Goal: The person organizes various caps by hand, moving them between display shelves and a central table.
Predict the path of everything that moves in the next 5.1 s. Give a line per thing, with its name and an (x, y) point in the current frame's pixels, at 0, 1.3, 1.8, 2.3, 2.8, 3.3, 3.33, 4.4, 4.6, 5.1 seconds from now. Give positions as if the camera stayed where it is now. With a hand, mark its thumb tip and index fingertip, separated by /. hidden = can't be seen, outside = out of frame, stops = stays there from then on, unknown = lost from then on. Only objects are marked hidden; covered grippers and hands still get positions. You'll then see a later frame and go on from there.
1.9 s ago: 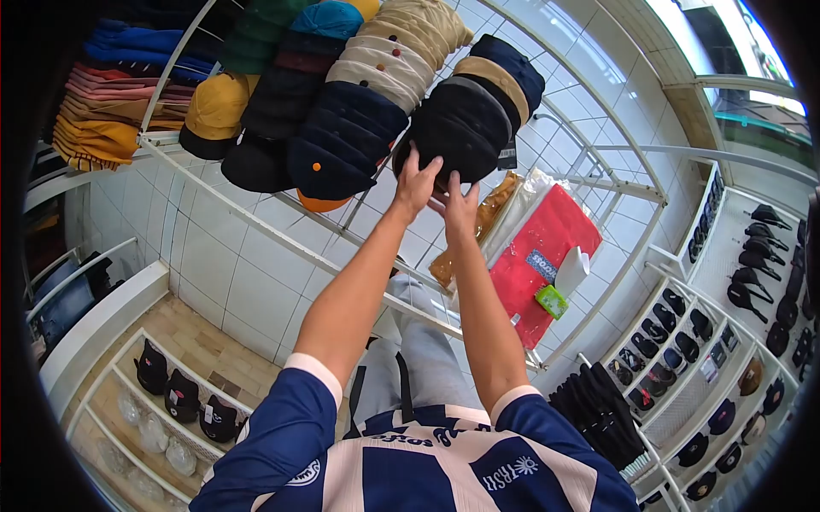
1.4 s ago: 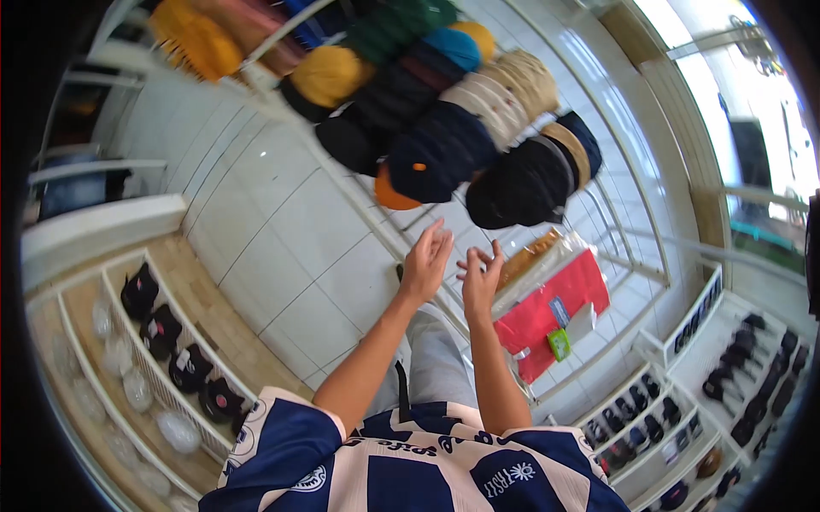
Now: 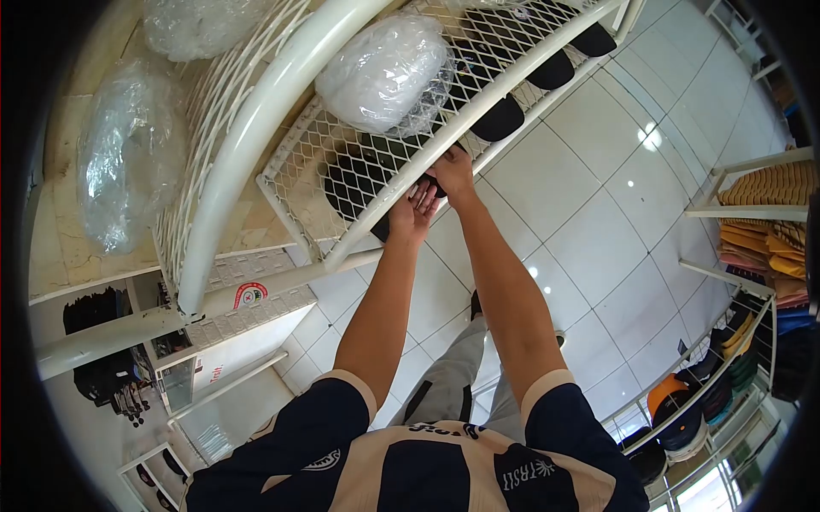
olive green cap with white lettering: (372, 186) (596, 310) (653, 479) (636, 459) stops
black cap with multicolored logo: (545, 64) (545, 64) (545, 64) (545, 64) (545, 64) (545, 64) (545, 64) (522, 120) (590, 171) (713, 422)
left hand: (406, 181)/(417, 180) (552, 314)/(559, 294) (654, 473)/(669, 460) (634, 468)/(640, 459) (653, 470)/(656, 459) (618, 285)/(611, 274) (611, 273)/(604, 262) (502, 158)/(503, 154) (562, 202)/(562, 193) (703, 393)/(703, 376)
right hand: (431, 152)/(430, 153) (592, 354)/(607, 339) (631, 481)/(629, 484) (625, 460)/(620, 457) (634, 471)/(636, 473) (648, 323)/(648, 311) (643, 307)/(643, 296) (540, 152)/(538, 143) (607, 230)/(604, 224) (714, 453)/(726, 452)

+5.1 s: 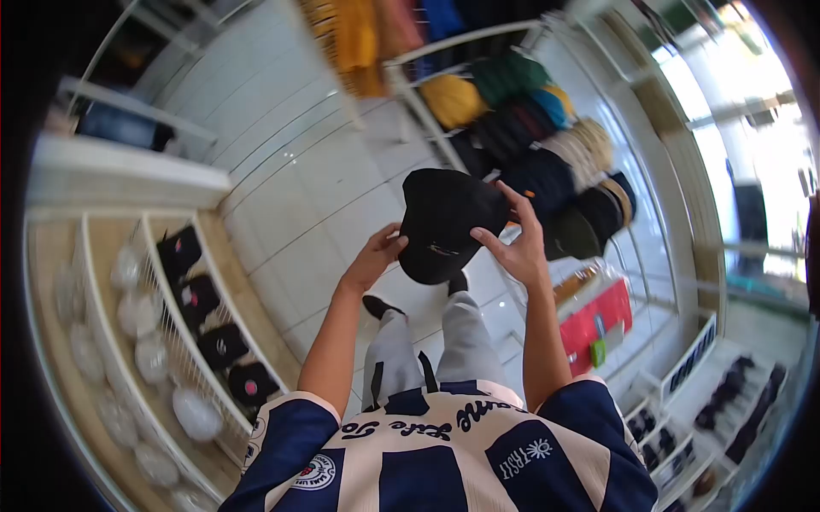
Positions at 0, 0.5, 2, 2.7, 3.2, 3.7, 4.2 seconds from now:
black cap with multicolored logo: (446, 223) (583, 242) (574, 232) stops
dark olive cap with round logo: (196, 300) (196, 300) (196, 300) (192, 293) (226, 278) (418, 193) (575, 255)
left hand: (408, 240)/(408, 224) (571, 263)/(556, 228) (253, 275)/(259, 272) (198, 317)/(201, 312) (229, 299)/(230, 289) (387, 203)/(399, 190) (555, 243)/(543, 231)
right hand: (477, 231)/(503, 186) (604, 259)/(620, 246) (252, 263)/(251, 257) (183, 300)/(187, 298) (248, 279)/(255, 274) (457, 208)/(478, 155) (601, 262)/(606, 256)

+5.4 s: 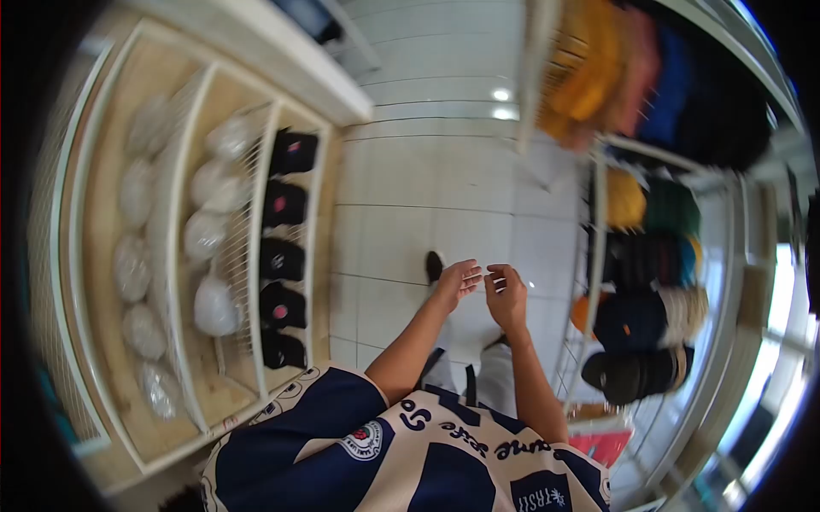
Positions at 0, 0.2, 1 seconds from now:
left hand: (468, 263)/(474, 262) (375, 221)/(383, 220) (280, 176)/(293, 171)
right hand: (489, 277)/(492, 269) (393, 210)/(396, 206) (281, 147)/(287, 147)

